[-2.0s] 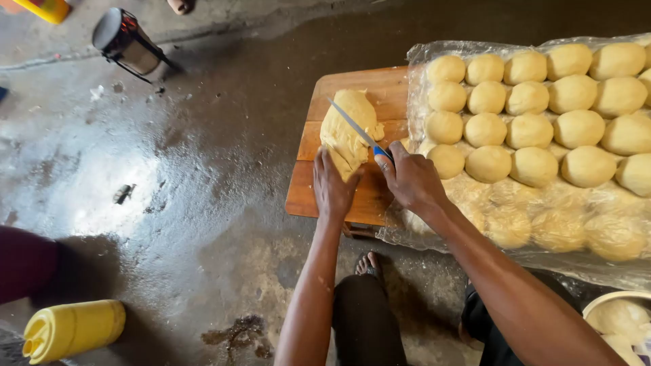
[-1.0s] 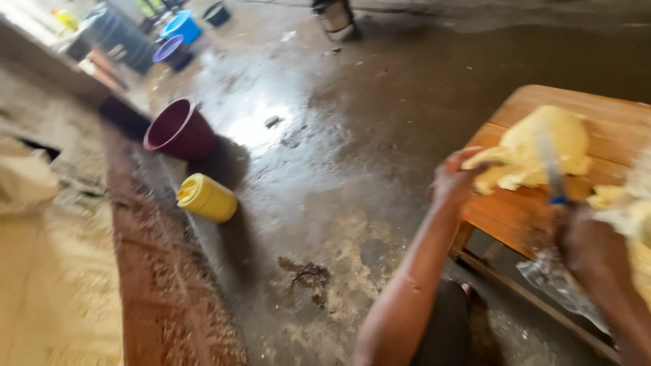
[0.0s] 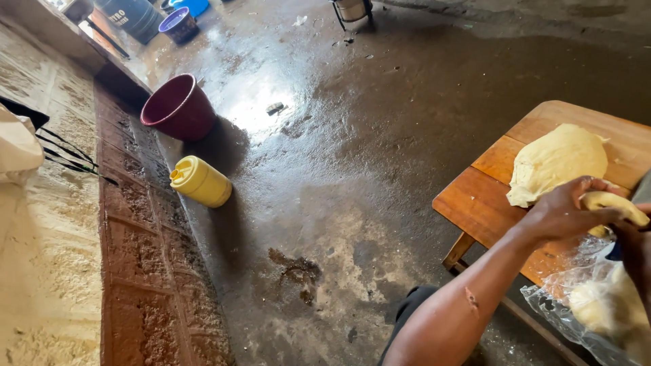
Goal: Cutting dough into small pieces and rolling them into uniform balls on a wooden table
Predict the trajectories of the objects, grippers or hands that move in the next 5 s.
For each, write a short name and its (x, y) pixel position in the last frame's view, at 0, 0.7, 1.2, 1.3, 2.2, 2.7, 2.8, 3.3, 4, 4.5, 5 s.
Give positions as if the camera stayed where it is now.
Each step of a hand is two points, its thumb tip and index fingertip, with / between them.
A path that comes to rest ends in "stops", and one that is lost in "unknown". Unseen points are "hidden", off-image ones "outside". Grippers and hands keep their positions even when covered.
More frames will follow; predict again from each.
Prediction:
small dough ball: (613, 208) (613, 202) (596, 191) (601, 195) (625, 201) (642, 202) (639, 200) (626, 205) (520, 157) (539, 176) (594, 186)
left hand: (615, 213)/(615, 197) (617, 204)/(633, 182) (593, 194)/(610, 173) (600, 202)/(623, 180) (638, 204)/(622, 182) outside/(650, 185) outside/(636, 184) (642, 214)/(640, 181) (548, 164)/(533, 144) (532, 163)/(537, 154) (606, 191)/(612, 178)

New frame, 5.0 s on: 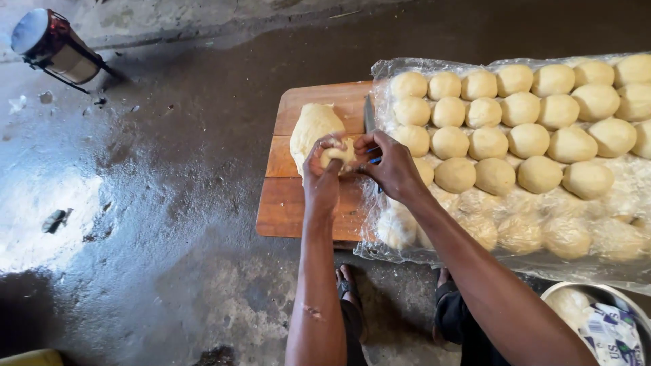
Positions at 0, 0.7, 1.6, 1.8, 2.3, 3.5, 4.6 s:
small dough ball: (339, 156) (350, 156) (352, 153) (363, 151) (367, 150) (352, 155) (449, 141)
left hand: (345, 156)/(341, 146) (352, 155)/(350, 139) (356, 156)/(349, 135) (367, 154)/(360, 132) (368, 152)/(362, 129) (321, 140)/(342, 131) (339, 135)/(352, 127)
right hand: (355, 167)/(355, 151) (353, 164)/(361, 147) (365, 156)/(368, 149) (368, 157)/(376, 145) (373, 155)/(379, 144) (356, 173)/(367, 142) (454, 147)/(462, 122)

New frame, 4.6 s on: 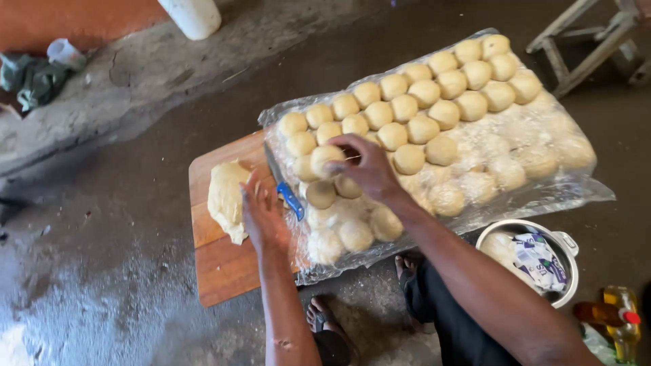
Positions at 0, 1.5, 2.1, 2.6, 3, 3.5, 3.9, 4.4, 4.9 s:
blue-handled knife: (282, 183) (271, 180) (225, 198) (212, 232) (248, 242) (241, 250) stops
small dough ball: hidden hidden hidden (236, 241) (236, 252) (241, 254) (250, 248) (251, 231) (269, 222)
left hand: (238, 188)/(252, 175) (249, 214)/(217, 216) (241, 232)/(231, 228) (233, 253)/(221, 243) (243, 266)/(218, 247) (249, 261)/(230, 261) (248, 254)/(226, 248) (260, 236)/(240, 235) (275, 227)/(263, 213)
right hand: (332, 164)/(331, 143) (286, 208)/(285, 185) (253, 222)/(257, 205) (249, 236)/(230, 223) (279, 247)/(258, 233) (258, 245)/(241, 227) (255, 266)/(248, 241) (270, 239)/(252, 217) (279, 222)/(271, 206)

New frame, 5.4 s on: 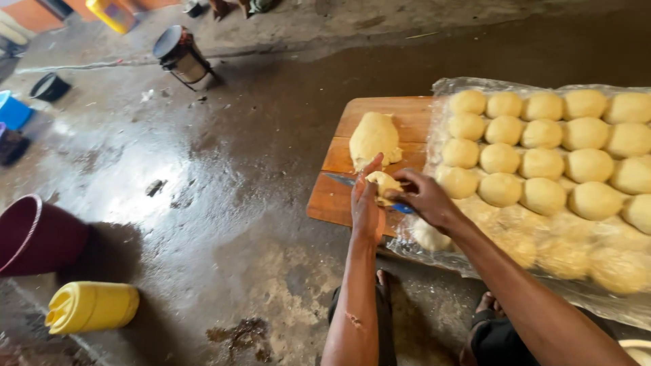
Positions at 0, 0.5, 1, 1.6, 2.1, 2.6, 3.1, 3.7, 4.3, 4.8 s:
small dough ball: (384, 186) (374, 181) (399, 180) (398, 177) (392, 176) (389, 173) (391, 172) (395, 170) stops
left hand: (378, 186)/(377, 159) (381, 180)/(365, 162) (403, 182)/(395, 166) (398, 177)/(386, 163) (393, 178)/(382, 162) (393, 170)/(383, 158) (392, 171)/(388, 158) (395, 173)/(389, 159) (393, 175)/(389, 158) (390, 175)/(386, 157)
right hand: (385, 199)/(390, 178) (384, 193)/(382, 179) (400, 185)/(403, 169) (395, 180)/(400, 166) (397, 179)/(399, 163) (395, 180)/(400, 165) (397, 178)/(403, 166) (405, 173)/(406, 156) (404, 183)/(409, 160) (404, 181)/(411, 161)

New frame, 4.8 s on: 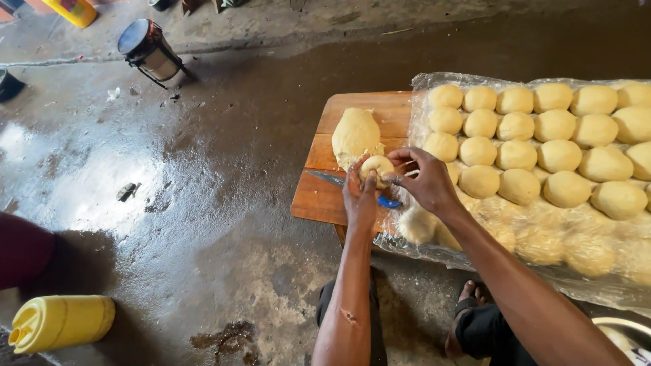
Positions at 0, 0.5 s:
small dough ball: (377, 171) (365, 185)
left hand: (371, 173)/(367, 155) (331, 173)/(356, 165)
right hand: (385, 178)/(391, 158) (373, 197)/(382, 179)

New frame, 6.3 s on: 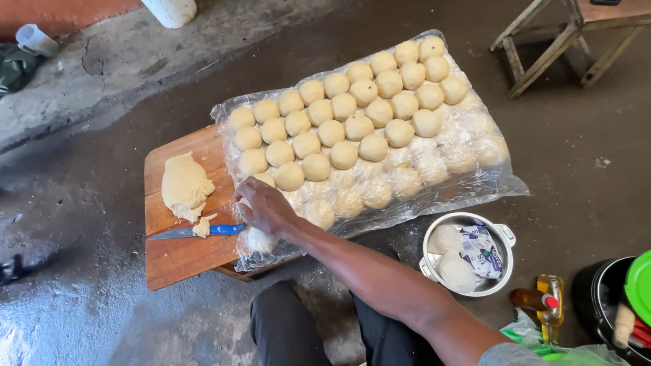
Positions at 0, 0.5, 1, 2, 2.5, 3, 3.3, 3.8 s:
blue-handled knife: (197, 232) (197, 232) (190, 232) (165, 173) (156, 212) (157, 208) (142, 220) (179, 229)
cut piece of dough: hidden hidden hidden hidden (183, 214) (184, 211) (181, 226) (153, 224)
right hand: (241, 207)/(240, 203) (236, 216)/(236, 210) (224, 236)/(216, 219) (193, 184)/(193, 174) (193, 222)/(180, 211) (195, 218)/(183, 202) (188, 228)/(171, 216) (208, 226)/(198, 213)

